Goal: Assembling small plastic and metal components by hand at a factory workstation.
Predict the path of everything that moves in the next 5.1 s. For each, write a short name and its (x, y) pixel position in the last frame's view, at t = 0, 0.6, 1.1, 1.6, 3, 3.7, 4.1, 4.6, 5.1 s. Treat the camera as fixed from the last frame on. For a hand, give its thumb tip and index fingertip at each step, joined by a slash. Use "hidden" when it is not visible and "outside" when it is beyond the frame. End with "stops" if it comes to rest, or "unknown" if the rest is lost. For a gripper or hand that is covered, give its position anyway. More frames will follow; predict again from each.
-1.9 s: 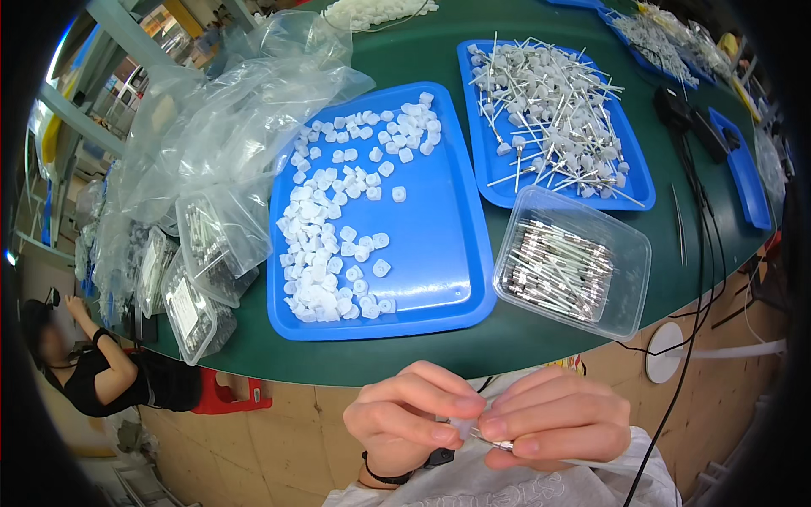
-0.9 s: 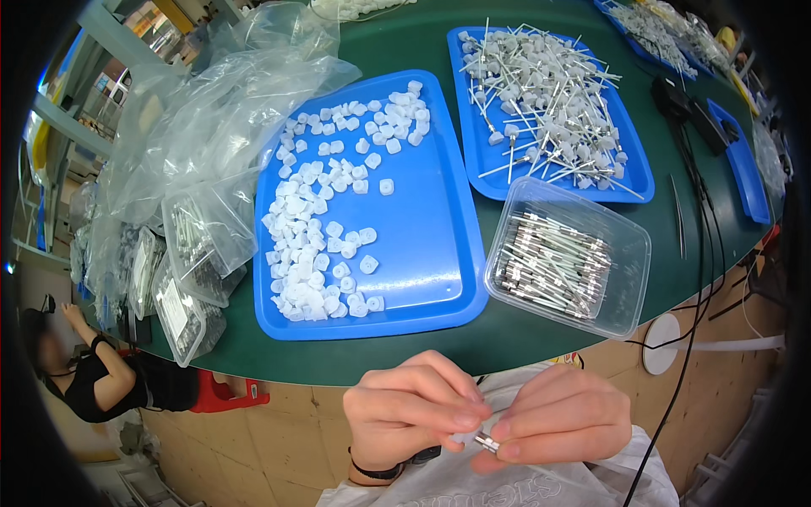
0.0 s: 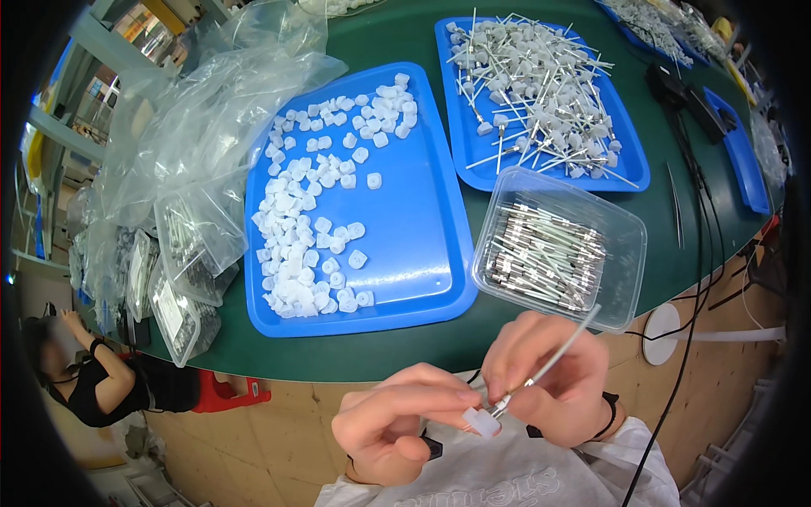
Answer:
white plastic cap: (482, 422) (498, 420) (498, 428) hidden hidden hidden hidden hidden hidden
white plastic cap: hidden hidden hidden hidden (411, 279) (514, 309) (533, 338) (536, 351) (552, 392)
bunch of thin metal-tipped rods: hidden hidden hidden hidden (616, 204) (644, 230) (674, 288) (672, 372) (626, 432)
left hand: (431, 454)/(456, 387) (478, 421)/(470, 400) (483, 433)/(488, 405) (347, 281)/(333, 263) (414, 295)/(409, 275) (508, 327)/(509, 273) (532, 365)/(540, 309) (545, 374)/(522, 331) (539, 411)/(526, 372)
right hand: (501, 404)/(509, 379) (514, 391)/(509, 376) (516, 403)/(515, 386) (637, 201)/(641, 187) (611, 226)/(589, 227) (623, 247)/(620, 238) (615, 321)/(637, 295) (593, 388)/(634, 354) (577, 456)/(618, 411)

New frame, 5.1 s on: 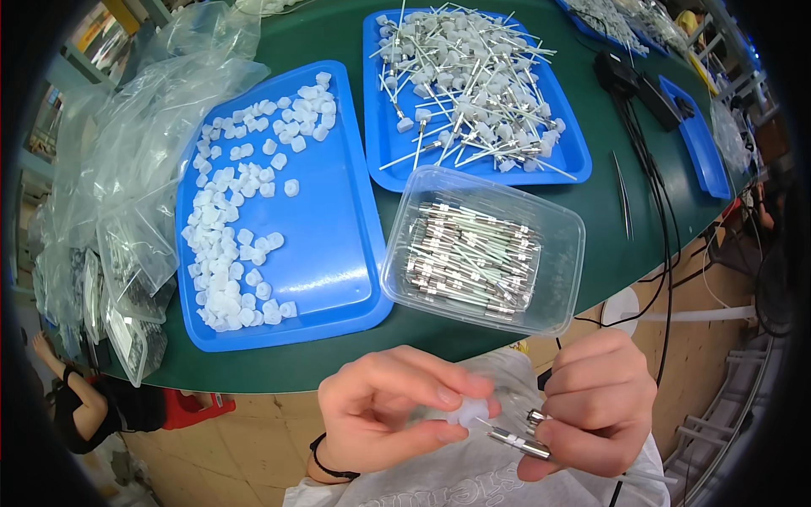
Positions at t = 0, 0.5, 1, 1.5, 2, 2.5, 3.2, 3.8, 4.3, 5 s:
white plastic cap: (469, 412) (471, 432) (467, 425) (473, 432) (476, 437) (476, 434) (483, 447) (498, 429) stops
bunch of thin metal-tipped rods: (558, 454) (534, 465) (535, 454) (568, 456) (557, 456) (570, 448) (563, 455) (558, 359) (540, 358) (543, 369)
left hand: (458, 430)/(434, 393) (463, 443)/(424, 417) (456, 439)/(437, 412) (465, 440)/(446, 415) (478, 455)/(454, 432) (476, 452)/(451, 432) (487, 464)/(460, 441) (464, 449)/(466, 409) (469, 431)/(460, 408) (476, 428)/(478, 404)
right hand: (505, 475)/(545, 434) (499, 474)/(545, 457) (495, 471)/(538, 439) (513, 471)/(549, 439) (509, 481)/(547, 443) (498, 461)/(527, 424) (496, 464)/(513, 429) (525, 386)/(506, 403) (513, 377)/(496, 407) (515, 395)/(499, 411)

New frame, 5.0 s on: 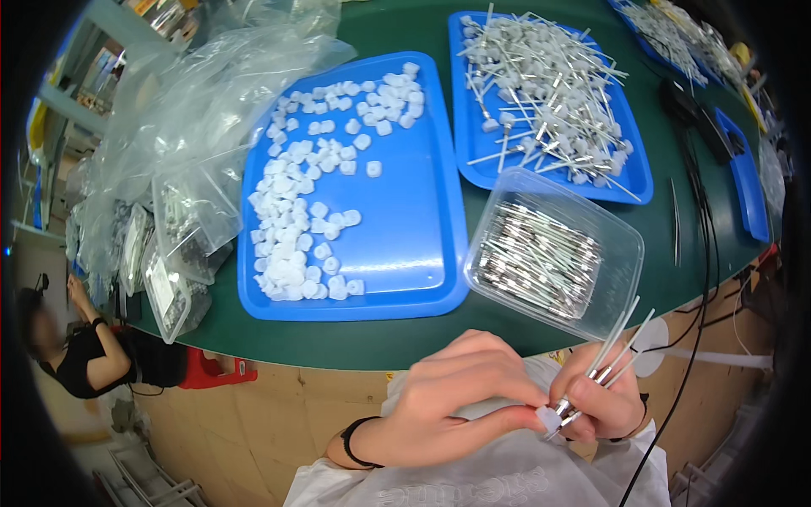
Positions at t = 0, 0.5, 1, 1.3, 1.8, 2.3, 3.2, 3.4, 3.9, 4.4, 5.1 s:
white plastic cap: (547, 420) (629, 112) hidden hidden hidden hidden hidden hidden hidden hidden hidden
bunch of thin metal-tipped rods: (598, 368) (659, 124) (663, 126) (668, 118) (639, 197) (639, 209) (673, 253) (663, 287) (646, 347) (617, 332) (600, 330)
white wireless earbud: hidden hidden (242, 271) (242, 271) (238, 288) hidden hidden hidden hidden hidden hidden
left hand: (530, 419)/(539, 394) (293, 307)/(270, 292) (282, 305)/(244, 282) (244, 296)/(228, 270) (238, 290)/(236, 283) outside (489, 480)/(518, 396) unknown
right hand: (570, 389)/(554, 404) (654, 105)/(645, 127) (652, 109)/(650, 128) (660, 99)/(653, 117) (626, 174)/(616, 204) (610, 188)/(591, 218) (652, 238)/(640, 261) (643, 268)/(621, 301) (623, 342)/(626, 344) (587, 331)/(567, 349) (555, 334)/(534, 332)

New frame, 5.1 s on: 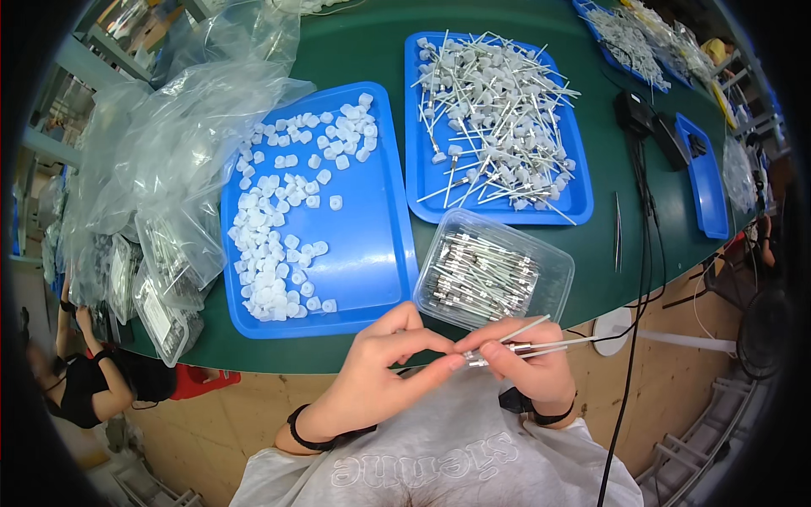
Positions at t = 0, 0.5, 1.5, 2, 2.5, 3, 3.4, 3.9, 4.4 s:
bunch of thin metal-tipped rods: (522, 346) (516, 282) hidden hidden hidden hidden hidden hidden hidden
white plastic cap: hidden hidden hidden (432, 351) (444, 382) (445, 370) (452, 383) stops
thin rod with metal tip: hidden (394, 276) (528, 335) (559, 344) (539, 418) (541, 416) (528, 423) (517, 430) (493, 407)
left hand: (456, 365)/(454, 346) (364, 313)/(358, 305) (416, 333)/(417, 279) (427, 367)/(433, 329) (444, 398)/(442, 356) (439, 392)/(457, 345) (442, 400)/(461, 362) (445, 399)/(457, 360) (452, 395)/(461, 360)
right hand: (484, 349)/(467, 348) (491, 282)/(484, 271) (494, 349)/(490, 329) (519, 363)/(525, 337) (490, 409)/(504, 397) (486, 410)/(505, 394) (484, 405)/(499, 393) (474, 402)/(497, 394) (483, 405)/(500, 390)

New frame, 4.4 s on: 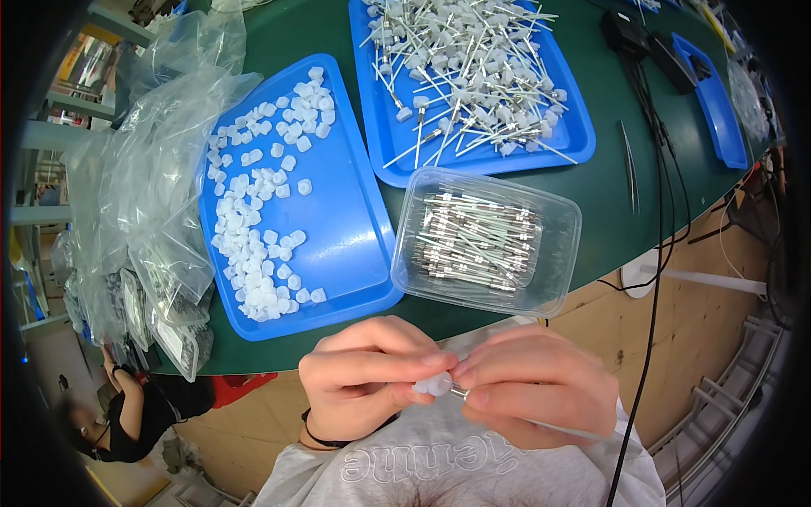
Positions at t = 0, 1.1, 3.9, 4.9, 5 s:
white plastic cap: (433, 384) (477, 383) hidden hidden hidden
thin rod with metal tip: (488, 402) (539, 326) (516, 152) stops
left hand: (433, 395)/(434, 357) (459, 416)/(470, 350) outside (351, 352)/(345, 351) (312, 310)/(310, 297)
right hand: (470, 405)/(480, 394) (491, 376)/(497, 341) (522, 269)/(527, 258) (526, 255)/(524, 236) (528, 254)/(531, 232)

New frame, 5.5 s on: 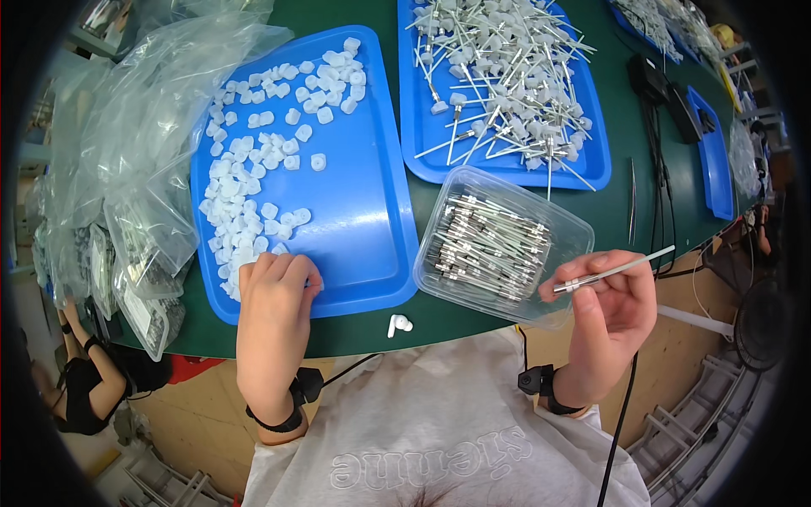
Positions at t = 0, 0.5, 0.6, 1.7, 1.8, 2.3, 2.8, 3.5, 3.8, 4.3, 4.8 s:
white plastic cap: (313, 284) (319, 282) (318, 282) (445, 331) (459, 337) (457, 363) (457, 370) (459, 383) stops
thin rod with metal tip: (612, 270) (603, 281) (601, 283) (606, 307) (606, 324) (579, 389) (567, 417) (513, 417) (499, 405) (492, 400) (492, 402)
left hand: (309, 293)/(309, 281) (313, 289)/(315, 274) (314, 287)/(314, 273) (428, 353)/(443, 307) (436, 357)/(460, 311) (444, 380)/(461, 344) (442, 390)/(458, 343) (451, 407)/(464, 362) (453, 402)/(461, 364) (449, 396)/(461, 360) (452, 404)/(455, 372)
right hand: (576, 294)/(597, 259) (580, 304)/(592, 272) (579, 304)/(591, 274) (569, 337)/(589, 293) (555, 352)/(583, 306) (499, 399)/(554, 370) (484, 419)/(534, 397) (477, 428)/(516, 413) (472, 418)/(507, 408) (473, 415)/(506, 404) (473, 422)/(505, 405)

